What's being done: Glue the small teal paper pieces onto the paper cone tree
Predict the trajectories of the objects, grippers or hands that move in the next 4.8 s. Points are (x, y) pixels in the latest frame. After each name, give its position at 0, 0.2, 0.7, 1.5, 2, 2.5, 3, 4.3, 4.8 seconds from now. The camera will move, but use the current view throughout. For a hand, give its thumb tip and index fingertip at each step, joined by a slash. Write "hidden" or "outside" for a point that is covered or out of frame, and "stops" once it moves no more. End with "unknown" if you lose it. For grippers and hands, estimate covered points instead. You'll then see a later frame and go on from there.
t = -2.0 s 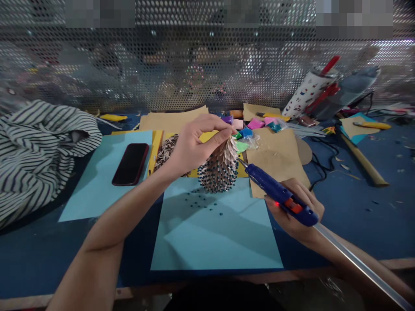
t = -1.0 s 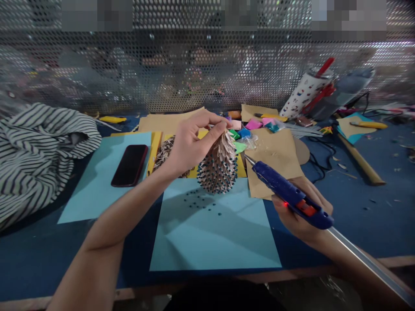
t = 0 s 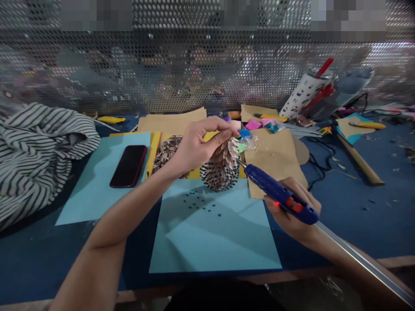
blue hot glue gun: (281, 194) (282, 195) (282, 192) (282, 192) (282, 193) (283, 193) (288, 185) (260, 192) (263, 196)
left hand: (234, 131)/(237, 138) (234, 133)/(237, 140) (235, 133)/(235, 141) (235, 134)/(237, 142) (234, 134)/(238, 142) (233, 134)/(238, 142) (233, 134)/(235, 140) (186, 192)/(187, 193) (187, 193)/(185, 195)
right hand: (265, 195)/(270, 195) (267, 195)/(270, 195) (265, 194)/(270, 194) (266, 193)/(272, 196) (268, 193)/(273, 197) (269, 193)/(273, 197) (282, 190)/(285, 184) (271, 200)/(264, 189) (228, 211)/(226, 213)

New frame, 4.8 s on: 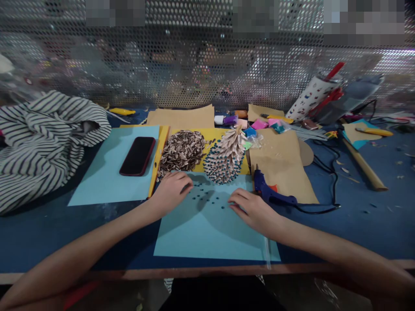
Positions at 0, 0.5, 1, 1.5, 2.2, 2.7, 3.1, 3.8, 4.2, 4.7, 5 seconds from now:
small teal paper piece: (222, 207) (221, 208) (223, 205) (230, 186) (230, 152) hidden hidden hidden hidden hidden hidden
left hand: (191, 185)/(189, 187) (209, 164)/(210, 165) (221, 150)/(221, 152) (221, 149)/(221, 150) (214, 149)/(221, 147) (219, 152)/(222, 149) (227, 153)/(221, 153) (216, 150)/(220, 150) stops
right hand: (231, 204)/(228, 206) (224, 208)/(222, 209) (224, 205)/(223, 209) (234, 188)/(229, 190) (235, 155)/(231, 159) (239, 160)/(233, 161) (225, 196)/(222, 200) (220, 197)/(218, 201) (243, 161)/(240, 163) (240, 156)/(238, 158) (240, 157)/(237, 158)

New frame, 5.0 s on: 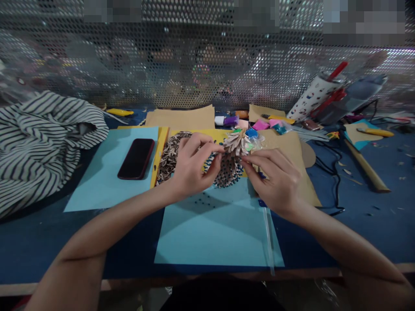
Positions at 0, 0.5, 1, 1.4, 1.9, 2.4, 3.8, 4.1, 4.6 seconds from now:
blue hot glue gun: (263, 203) (263, 203) (263, 203) (263, 203) (263, 203) (269, 192) (315, 166) (321, 199) (285, 195)
left hand: (217, 153)/(223, 154) (217, 153)/(222, 152) (239, 135)/(237, 131) (245, 126)/(239, 133) (248, 130)/(249, 133) (249, 164)/(255, 157) (255, 216)/(253, 211) (240, 135)/(244, 145) (246, 136)/(252, 134)
right hand: (243, 161)/(240, 162) (248, 163)/(243, 162) (237, 208)/(234, 207) (234, 211)/(232, 207) (238, 213)/(232, 208) (278, 196)/(269, 188) (290, 177)/(295, 171) (286, 193)/(294, 191) (266, 194)/(270, 193)

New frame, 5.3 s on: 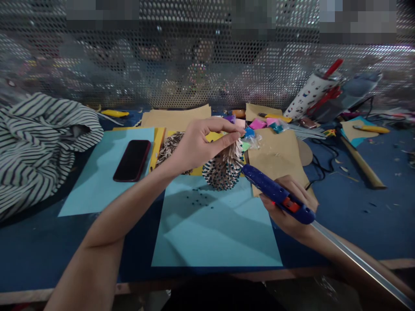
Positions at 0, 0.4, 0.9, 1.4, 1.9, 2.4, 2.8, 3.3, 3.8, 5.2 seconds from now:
blue hot glue gun: (278, 193) (278, 192) (276, 192) (287, 192) (286, 189) (299, 197) (293, 180) (279, 191) (271, 193) (273, 197)
left hand: (242, 135)/(246, 136) (243, 135)/(245, 138) (242, 135)/(246, 138) (243, 134)/(247, 137) (243, 134)/(245, 137) (240, 132)/(244, 135) (239, 130)/(243, 134) (240, 128)/(244, 135) (235, 130)/(248, 125) (205, 194)/(204, 197)
right hand: (261, 192)/(267, 193) (261, 192)/(267, 193) (260, 192)/(266, 193) (267, 191)/(275, 194) (267, 190)/(274, 193) (276, 192)/(282, 194) (278, 183)/(285, 177) (289, 200)/(281, 190) (280, 203)/(272, 191) (213, 209)/(213, 210)

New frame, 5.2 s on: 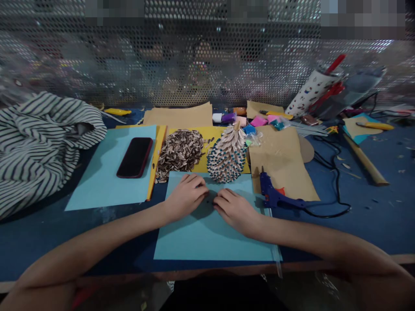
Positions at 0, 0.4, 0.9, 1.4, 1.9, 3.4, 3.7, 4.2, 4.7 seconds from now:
left hand: (206, 191)/(206, 193) (209, 183)/(207, 186) (213, 160)/(215, 160) (215, 165)/(216, 166) (216, 166)/(215, 168) (223, 152)/(222, 155) (225, 146)/(224, 149) (226, 145)/(224, 147) (219, 142)/(222, 144)
right hand: (214, 205)/(215, 206) (217, 203)/(215, 206) (241, 164)/(237, 166) (241, 149)/(237, 152) (241, 151)/(237, 153) (218, 211)/(216, 212) stops

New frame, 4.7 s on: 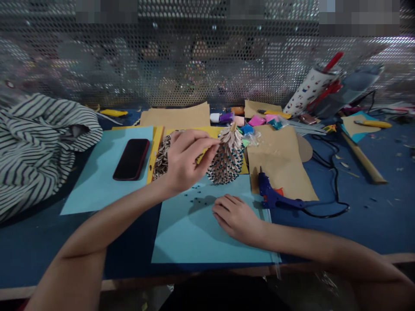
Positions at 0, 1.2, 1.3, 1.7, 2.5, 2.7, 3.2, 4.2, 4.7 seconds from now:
blue hot glue gun: (272, 194) (272, 194) (272, 194) (272, 194) (272, 194) (272, 194) (270, 192) (316, 167) (292, 180)
left hand: (215, 144)/(219, 146) (237, 115)/(231, 120) (239, 117)/(230, 122) (241, 119)/(231, 125) (238, 120)/(232, 120) (242, 165)/(247, 166) (254, 218)/(252, 200) (257, 197)/(253, 198) (237, 115)/(240, 116)
right hand: (216, 213)/(214, 213) (216, 214)/(209, 207) (217, 215)/(209, 207) (217, 214)/(210, 207) (224, 216)/(213, 210) (257, 203)/(249, 202) (282, 201)/(269, 189) (288, 173)/(290, 167) (268, 182)/(274, 185)

